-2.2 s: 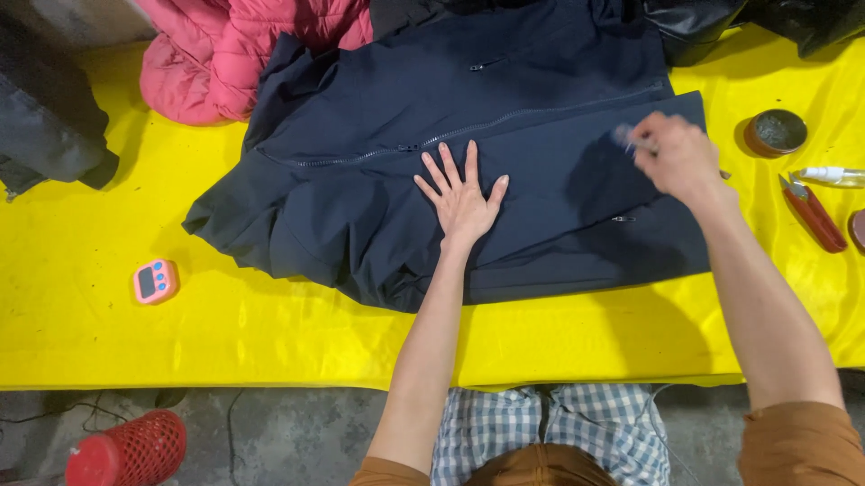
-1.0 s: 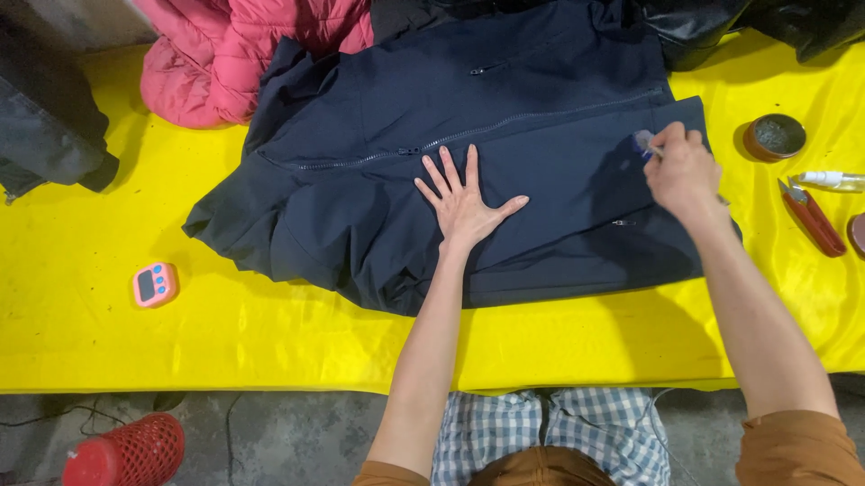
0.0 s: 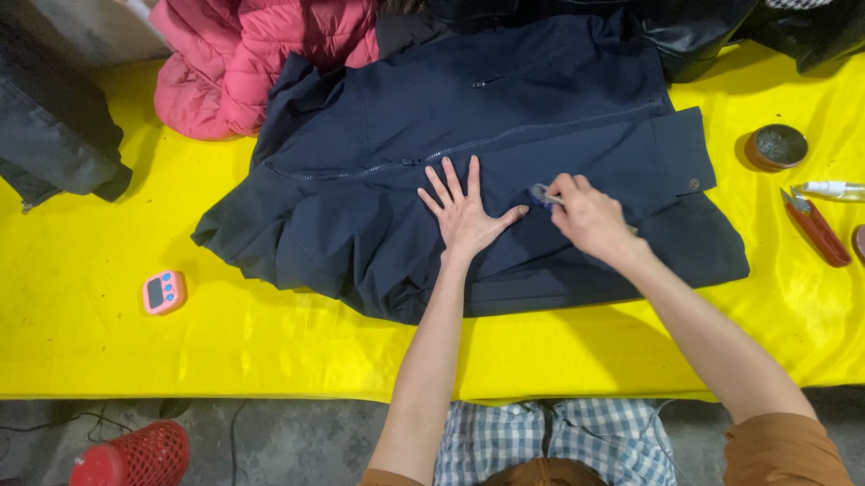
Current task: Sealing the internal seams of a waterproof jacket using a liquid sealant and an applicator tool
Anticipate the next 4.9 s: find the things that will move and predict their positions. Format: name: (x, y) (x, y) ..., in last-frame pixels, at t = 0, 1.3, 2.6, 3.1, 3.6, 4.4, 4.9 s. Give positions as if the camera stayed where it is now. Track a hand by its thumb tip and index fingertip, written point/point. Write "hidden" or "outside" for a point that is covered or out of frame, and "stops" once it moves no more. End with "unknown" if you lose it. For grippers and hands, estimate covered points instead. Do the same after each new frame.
small applicator brush: (554, 200) (570, 200) (626, 154) (572, 191) (542, 184) (620, 187) (589, 197)
right hand: (556, 212)/(555, 196) (571, 209)/(568, 195) (626, 164)/(624, 149) (574, 200)/(570, 187) (542, 195)/(538, 180) (620, 198)/(617, 181) (591, 206)/(586, 193)

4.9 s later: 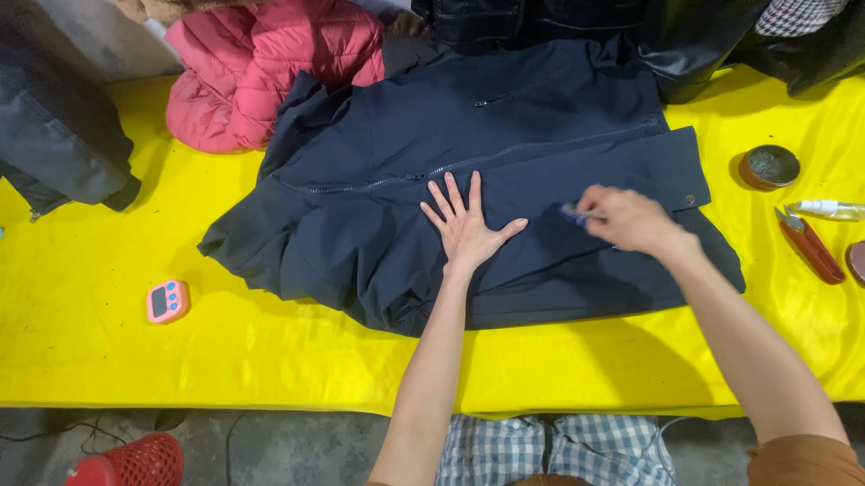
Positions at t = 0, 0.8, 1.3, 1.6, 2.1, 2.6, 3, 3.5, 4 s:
small applicator brush: (587, 215) (614, 168) (555, 195) (586, 159) (620, 163) (593, 162) (556, 211) (619, 170) (568, 221)
left hand: (529, 223)/(476, 172) (530, 225)/(478, 172) (529, 226)/(476, 172) (530, 224)/(477, 172) (531, 224)/(478, 173) (529, 225)/(477, 172) (529, 225)/(476, 172) (529, 223)/(477, 173) (505, 204)/(476, 171)
right hand: (589, 224)/(584, 211) (614, 178)/(612, 151) (558, 205)/(541, 184) (589, 172)/(582, 146) (619, 175)/(613, 148) (597, 177)/(590, 149) (563, 225)/(550, 200) (625, 184)/(621, 155) (576, 236)/(558, 213)

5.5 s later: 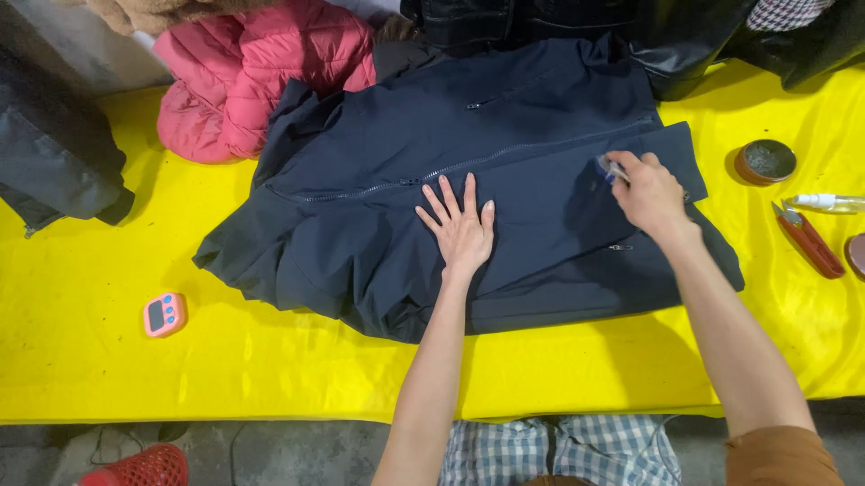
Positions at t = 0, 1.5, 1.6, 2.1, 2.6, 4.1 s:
small applicator brush: (618, 171) (523, 218) (563, 199) (521, 241) (556, 245) (538, 232)
right hand: (619, 182)/(610, 157) (535, 228)/(522, 206) (578, 212)/(569, 189) (529, 250)/(521, 226) (556, 255)/(549, 230) (541, 237)/(531, 213)

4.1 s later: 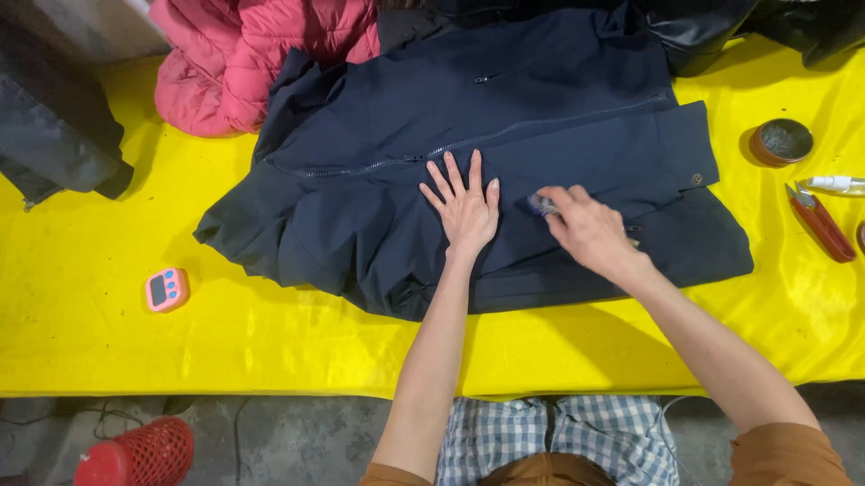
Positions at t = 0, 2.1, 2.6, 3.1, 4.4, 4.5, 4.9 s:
small applicator brush: (553, 209) (822, 164) stops
small clear spray bottle: (837, 185) (837, 185) outside outside (653, 103) (630, 140) (574, 142)
left hand: (495, 180)/(475, 151) (502, 181)/(478, 152) (501, 181)/(478, 151) (500, 179)/(477, 149) (536, 215)/(489, 149) stops
right hand: (551, 217)/(541, 193) (831, 173)/(846, 165) unknown

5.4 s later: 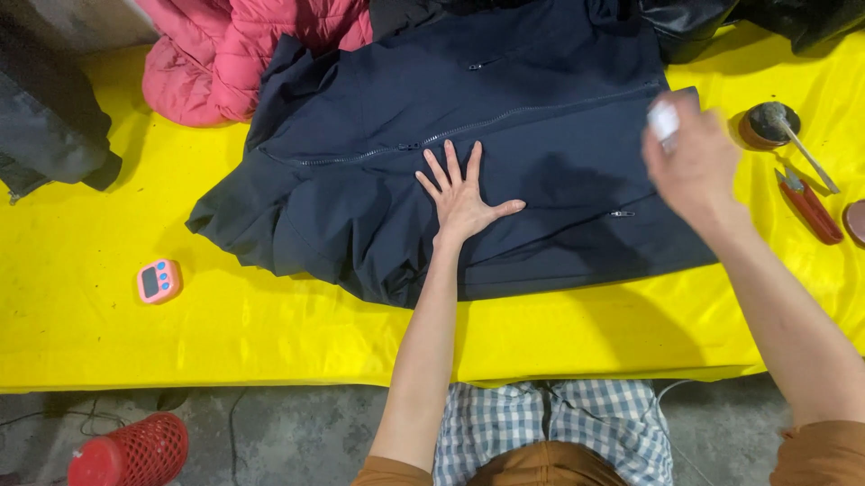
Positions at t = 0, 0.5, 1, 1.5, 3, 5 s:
small clear spray bottle: (665, 127) (598, 149) (625, 153) (550, 142) (615, 182) (834, 144)
right hand: (657, 125)/(670, 103) (585, 148)/(588, 126) (613, 145)/(625, 126) (536, 145)/(540, 130) (607, 177)/(612, 165) unknown

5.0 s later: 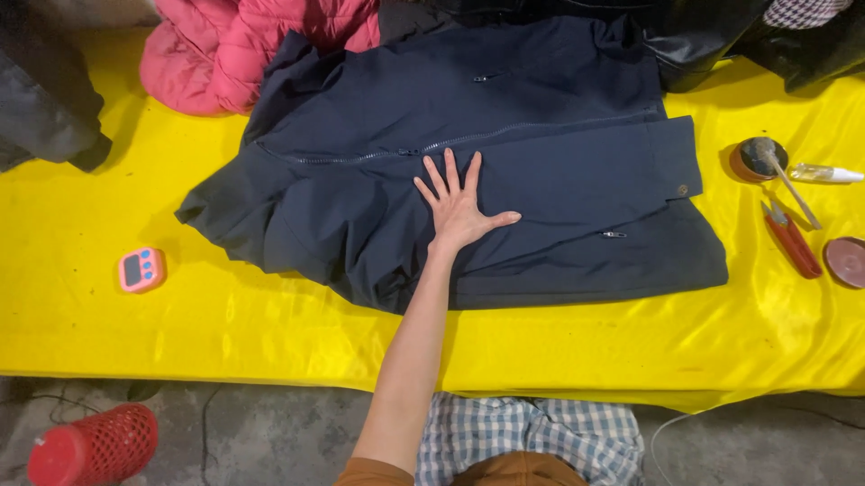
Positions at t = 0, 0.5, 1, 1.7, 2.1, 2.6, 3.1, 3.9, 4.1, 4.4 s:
small applicator brush: (791, 186) (791, 186) (791, 186) (786, 137) (763, 144) (767, 140) (572, 164) (536, 173) (561, 161) (567, 158)

